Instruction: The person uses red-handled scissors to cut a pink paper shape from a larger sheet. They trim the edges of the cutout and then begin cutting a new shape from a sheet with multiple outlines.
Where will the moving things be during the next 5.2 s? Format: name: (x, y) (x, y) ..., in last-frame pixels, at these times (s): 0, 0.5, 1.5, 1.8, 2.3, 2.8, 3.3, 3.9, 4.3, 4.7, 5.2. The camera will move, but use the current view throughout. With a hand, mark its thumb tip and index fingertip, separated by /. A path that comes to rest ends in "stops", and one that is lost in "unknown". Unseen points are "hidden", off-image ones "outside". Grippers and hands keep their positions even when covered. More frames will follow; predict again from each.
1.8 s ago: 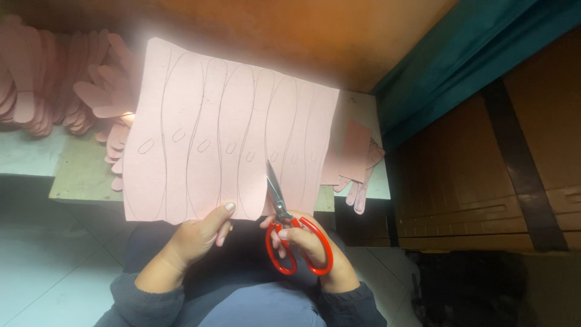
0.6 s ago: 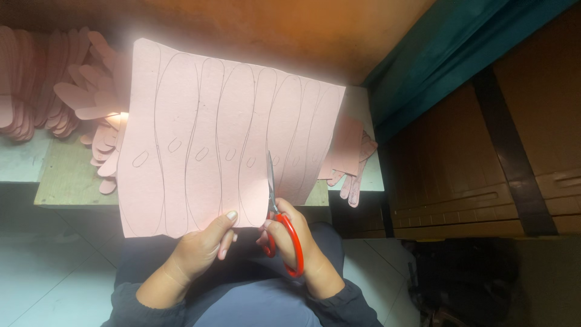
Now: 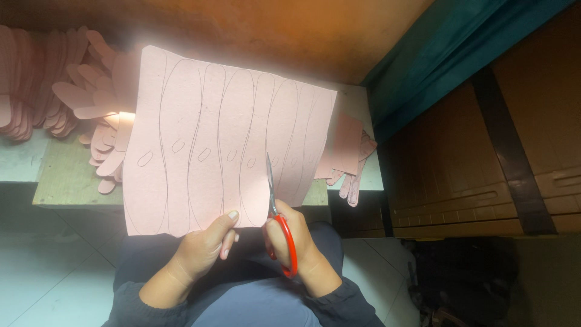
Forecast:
red-handled scissors: (277, 218) (276, 216) (283, 211) (286, 212) (285, 211) (317, 224) (305, 220) (302, 223) (299, 226) (301, 230) (306, 232)
pink sheet with traced outlines: (202, 145) (202, 145) (219, 154) (226, 157) (225, 158) (230, 175) (216, 191) (220, 205) (215, 209) (216, 208) (227, 218)
smaller pink sheet piece: (300, 145) (299, 146) (312, 152) (319, 152) (313, 151) (323, 140) (304, 148) (312, 160) (306, 163) (303, 161) (309, 170)
left hand: (232, 212)/(231, 245) (233, 212)/(230, 244) (242, 219)/(244, 233) (248, 220)/(249, 237) (248, 221)/(249, 237) (168, 190)/(201, 179) (180, 190)/(188, 162) (185, 201)/(196, 179) (180, 202)/(192, 179) (183, 205)/(191, 180) (193, 216)/(201, 189)
right hand: (271, 222)/(263, 223) (272, 220)/(265, 219) (274, 209)/(271, 208) (275, 205)/(273, 203) (270, 205)/(272, 202) (290, 214)/(285, 206) (279, 223)/(274, 213) (278, 225)/(271, 224) (275, 223)/(269, 228) (277, 226)/(268, 222) (274, 226)/(264, 226)

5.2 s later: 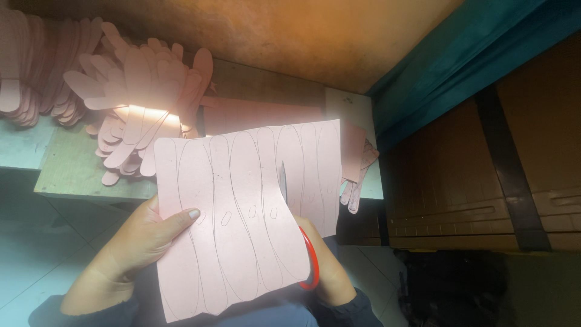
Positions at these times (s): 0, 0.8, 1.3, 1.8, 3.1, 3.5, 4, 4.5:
red-handled scissors: (305, 236) (302, 233) (278, 178) (289, 179) (293, 179) (295, 186) (293, 178) (300, 161)
pink sheet with traced outlines: (227, 218) (225, 221) (229, 218) (239, 225) (242, 231) (243, 233) (245, 230) (252, 220)
smaller pink sheet piece: (312, 174) (313, 175) (310, 174) (321, 178) (327, 180) (329, 183) (326, 184) (336, 169)
left hand: (194, 213)/(203, 187) (193, 215)/(202, 191) (195, 215)/(206, 195) (208, 222)/(218, 203) (211, 229)/(224, 208) (212, 229)/(224, 207) (215, 226)/(224, 205) (221, 217)/(230, 192)
right hand: (274, 228)/(264, 228) (271, 233)/(266, 229) (273, 227)/(268, 217) (271, 223)/(270, 217) (274, 220)/(271, 216) (276, 221)/(275, 217) (278, 218)/(274, 214) (280, 197)/(277, 192)

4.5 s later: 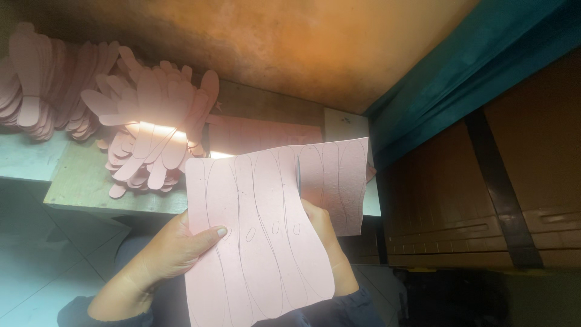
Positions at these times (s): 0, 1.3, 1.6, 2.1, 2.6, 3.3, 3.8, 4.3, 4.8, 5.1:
red-handled scissors: (300, 177) (302, 176) (300, 177) (290, 183) (281, 172) (277, 161) (277, 157) (296, 160) (333, 160) (357, 139)
pink sheet with traced outlines: (251, 234) (254, 242) (253, 242) (240, 216) (226, 202) (216, 190) (213, 185) (201, 152) (253, 139) (292, 69)
smaller pink sheet piece: (334, 185) (337, 190) (334, 191) (314, 167) (307, 155) (310, 148) (316, 146) (336, 173) stops
left hand: (222, 231)/(231, 206) (224, 239)/(235, 214) (224, 239)/(234, 215) (212, 212)/(219, 193) (200, 196)/(207, 181) (193, 182)/(201, 170) (189, 176)/(198, 162) (180, 152)/(182, 136) (197, 101)/(234, 106) (216, 141)/(248, 145)
right hand: (280, 212)/(277, 207) (287, 216)/(287, 205) (286, 216)/(284, 203) (284, 183)/(279, 181) (274, 177)/(274, 172) (269, 163)/(269, 167) (266, 160)/(267, 165) (280, 155)/(278, 156) (306, 168)/(304, 147) (325, 136)/(332, 114)

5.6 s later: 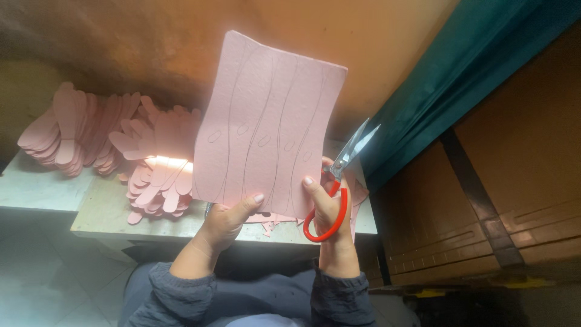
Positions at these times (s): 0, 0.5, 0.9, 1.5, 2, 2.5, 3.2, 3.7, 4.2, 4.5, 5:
red-handled scissors: (335, 180) (331, 185) (301, 195) (308, 193) (341, 194) (307, 198) (276, 220) stops
pink sheet with traced outlines: (265, 132) (244, 130) (240, 128) (242, 150) (255, 166) (208, 149) (154, 185) (159, 201) (161, 209) stops
left hand: (259, 196)/(263, 174) (241, 191)/(246, 171) (237, 190)/(241, 171) (226, 205)/(236, 186) (194, 185)/(227, 170) (258, 196)/(268, 197) (239, 188)/(265, 185) (253, 201)/(278, 201) (252, 204)/(275, 201) (252, 206)/(272, 200) (249, 205)/(268, 198)
right hand: (306, 182)/(310, 160) (313, 180)/(310, 172) (281, 202)/(281, 190) (288, 193)/(292, 184) (320, 191)/(325, 179) (287, 200)/(290, 185) (262, 226)/(257, 209) (266, 226)/(258, 214) (263, 227)/(257, 208) (262, 228)/(256, 210) (262, 225)/(255, 205)

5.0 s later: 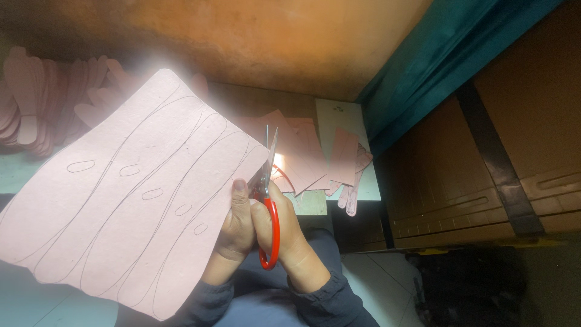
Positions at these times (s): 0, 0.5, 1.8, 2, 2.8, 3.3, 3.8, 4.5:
red-handled scissors: (268, 196) (268, 196) (277, 189) (279, 189) (283, 190) (284, 189) (313, 177) (270, 209)
pink sheet with traced outlines: (143, 194) (142, 196) (177, 187) (177, 187) (174, 174) (165, 154) (231, 125) (173, 94)
left hand: (241, 182)/(262, 172) (241, 182)/(260, 169) (250, 180)/(281, 175) (251, 179)/(285, 171) (253, 176)/(281, 174) (239, 172)/(263, 169) (255, 191)/(264, 179) (232, 153)/(240, 158)
right hand: (256, 201)/(248, 180) (255, 203)/(248, 181) (270, 192)/(260, 180) (271, 192)/(262, 184) (273, 193)/(266, 183) (276, 196)/(267, 192) (289, 176)/(285, 164) (251, 219)/(250, 188)

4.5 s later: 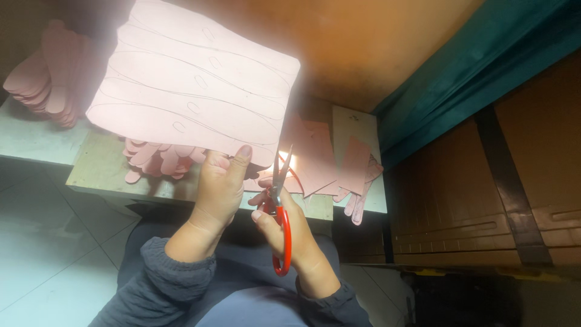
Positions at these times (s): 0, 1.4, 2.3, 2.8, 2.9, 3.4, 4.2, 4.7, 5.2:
red-handled scissors: (278, 207) (281, 204) (287, 207) (281, 207) (281, 207) (283, 212) (279, 215) (279, 218) (285, 218)
pink sheet with traced outlines: (200, 82) (193, 90) (226, 83) (249, 74) (256, 73) (281, 82) (283, 92) (282, 98) (293, 104)
left hand: (248, 147)/(254, 153) (258, 153)/(267, 152) (265, 159)/(260, 184) (263, 159)/(263, 155) (266, 163)/(267, 156) (270, 168)/(272, 162) (261, 172)/(268, 164) (258, 160)/(260, 170) (265, 166)/(266, 175)
right hand: (257, 215)/(260, 184) (273, 206)/(265, 198) (280, 213)/(273, 200) (273, 210)/(269, 198) (272, 209)/(268, 196) (271, 215)/(269, 201) (273, 221)/(266, 215) (268, 225)/(263, 209) (276, 226)/(269, 219)

